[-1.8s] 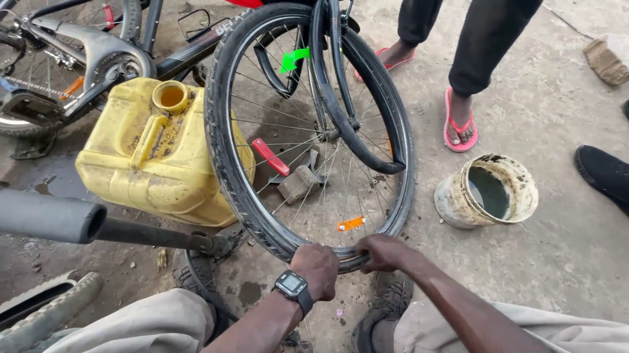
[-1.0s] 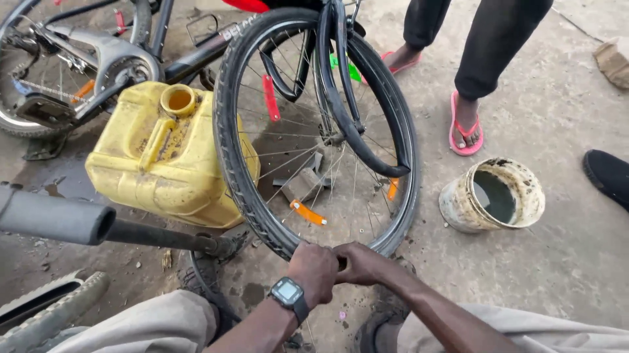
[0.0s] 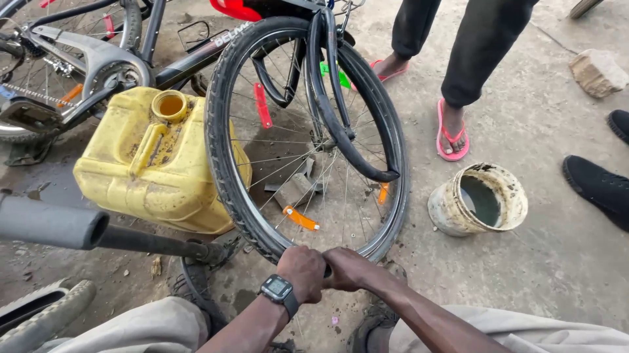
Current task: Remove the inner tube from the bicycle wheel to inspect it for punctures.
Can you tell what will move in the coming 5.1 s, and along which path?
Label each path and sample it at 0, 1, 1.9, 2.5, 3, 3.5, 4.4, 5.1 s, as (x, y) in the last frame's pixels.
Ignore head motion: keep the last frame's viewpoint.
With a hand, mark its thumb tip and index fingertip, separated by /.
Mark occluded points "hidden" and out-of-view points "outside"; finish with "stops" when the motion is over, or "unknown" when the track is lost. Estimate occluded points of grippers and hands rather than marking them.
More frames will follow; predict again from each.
left hand: (316, 285)/(310, 281) (313, 287)/(309, 270) (324, 275)/(321, 277) (324, 269)/(318, 282) (324, 269)/(321, 277) (320, 272)/(318, 275) (314, 261)/(307, 277) (320, 264)/(314, 272)
right hand: (315, 286)/(323, 278) (372, 271)/(374, 264) (362, 282)/(359, 270) (388, 247)/(377, 243) (335, 283)/(341, 277) (356, 280)/(360, 262) (342, 289)/(344, 278) (383, 258)/(375, 251)

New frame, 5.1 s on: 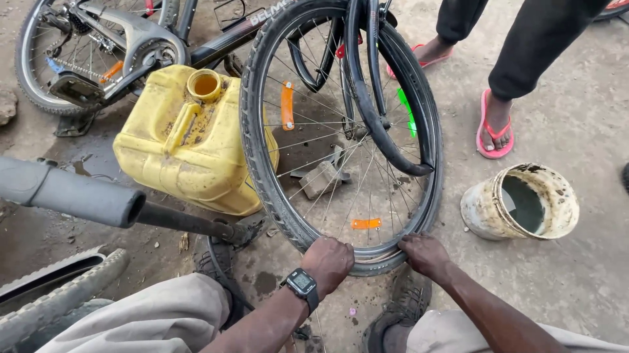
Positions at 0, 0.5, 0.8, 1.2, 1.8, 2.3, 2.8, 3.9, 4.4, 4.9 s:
left hand: (344, 256)/(338, 264) (345, 270)/(344, 269) (345, 278)/(345, 272) (341, 283)/(343, 271) (333, 271)/(336, 258) (338, 287)/(333, 271) (338, 291)/(340, 263) (328, 271)/(324, 257) (335, 262)/(334, 255) (331, 260)/(330, 265)
right hand: (409, 255)/(400, 247) (392, 272)/(377, 260) (363, 276)/(352, 267) (394, 275)/(387, 252) (333, 267)/(341, 267) (370, 282)/(372, 266) (391, 268)/(380, 255) (341, 266)/(365, 273) (339, 257)/(348, 272) (392, 276)/(390, 249)

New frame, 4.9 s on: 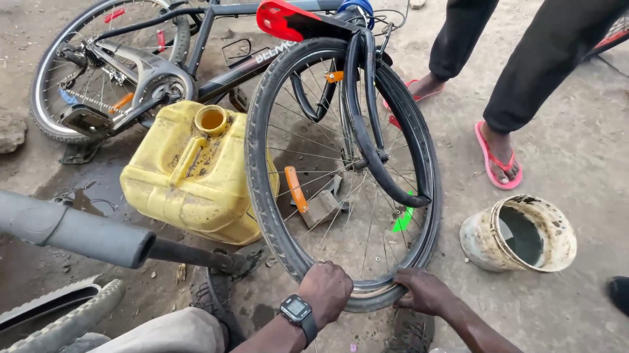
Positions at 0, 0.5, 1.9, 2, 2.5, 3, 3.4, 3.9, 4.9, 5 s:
left hand: (334, 292)/(334, 297) (342, 312)/(342, 293) (352, 298)/(351, 299) (352, 299)/(350, 305) (333, 281)/(332, 287) (352, 299)/(348, 293) (354, 292)/(353, 299) (354, 289)/(349, 295) (354, 306)/(369, 287) (354, 295)/(360, 285)
right hand: (395, 308)/(392, 279) (376, 318)/(375, 308) (357, 313)/(362, 307) (355, 315)/(357, 301) (391, 312)/(394, 292) (346, 303)/(358, 298) (400, 306)/(397, 292) (383, 316)/(384, 303) (358, 299)/(360, 300) (358, 306)/(370, 303)

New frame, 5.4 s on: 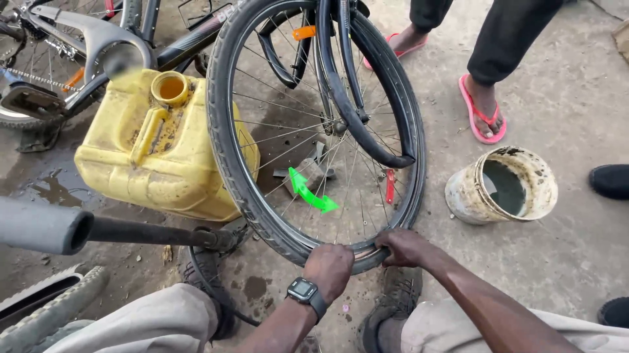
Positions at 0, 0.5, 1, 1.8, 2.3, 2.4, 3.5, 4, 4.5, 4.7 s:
left hand: (339, 261)/(343, 266) (342, 260)/(345, 265) (344, 262)/(346, 262) (341, 285)/(348, 264) (343, 265)/(345, 257) (341, 264)/(339, 267) (342, 267)/(334, 278) (339, 279)/(353, 246) (332, 266)/(338, 249) (340, 265)/(334, 265)
right hand: (387, 262)/(380, 254) (389, 262)/(378, 248) (379, 263)/(365, 267) (380, 270)/(381, 253) (345, 280)/(347, 270) (355, 281)/(354, 268) (352, 278)/(346, 270) (375, 264)/(383, 245) (339, 268)/(343, 269) (360, 277)/(357, 271)

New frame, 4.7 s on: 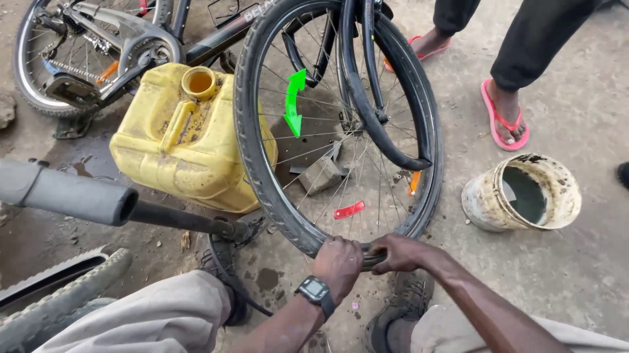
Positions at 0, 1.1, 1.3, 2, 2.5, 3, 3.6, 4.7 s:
left hand: (356, 259)/(351, 259) (353, 263)/(353, 264) (353, 256)/(354, 262) (360, 267)/(378, 246) (363, 265)/(358, 256) (360, 260)/(358, 254) (355, 267)/(356, 260) (363, 274)/(373, 244)
right hand: (376, 273)/(373, 266) (410, 251)/(400, 249) (420, 235)/(407, 235) (384, 270)/(385, 257) (365, 272)/(366, 265) (409, 246)/(404, 246) (364, 270)/(369, 265) (385, 267)/(400, 254)

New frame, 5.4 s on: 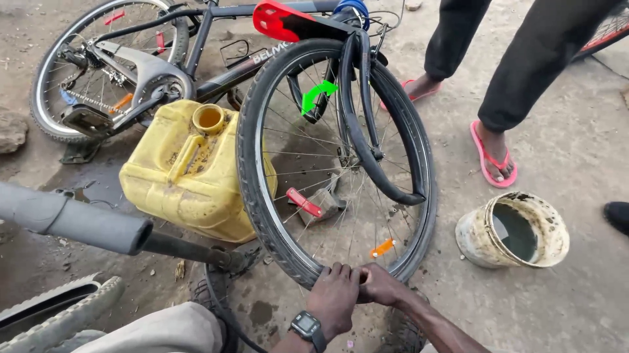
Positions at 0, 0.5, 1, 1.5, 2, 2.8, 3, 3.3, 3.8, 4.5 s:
black rubber inner tube: (363, 154) (363, 154) (363, 154) (363, 154) (363, 154) (363, 154) (363, 154) (363, 154) (336, 157) (333, 169)
left hand: (343, 316)/(356, 277) (348, 295)/(343, 295) (350, 299)/(351, 296) (348, 306)/(362, 286) (349, 292)/(350, 287) (342, 289)/(346, 275) (339, 285)/(348, 263) (348, 281)/(347, 279) (357, 288)/(355, 287) (339, 100)/(344, 103)
right hand: (350, 294)/(352, 291) (384, 299)/(391, 286) (352, 302)/(361, 301) (369, 301)/(388, 294) (342, 290)/(347, 301) (342, 295)/(357, 295) (346, 272)/(345, 267) (351, 153)/(355, 152) (325, 169)/(325, 150) (365, 224)/(351, 201)

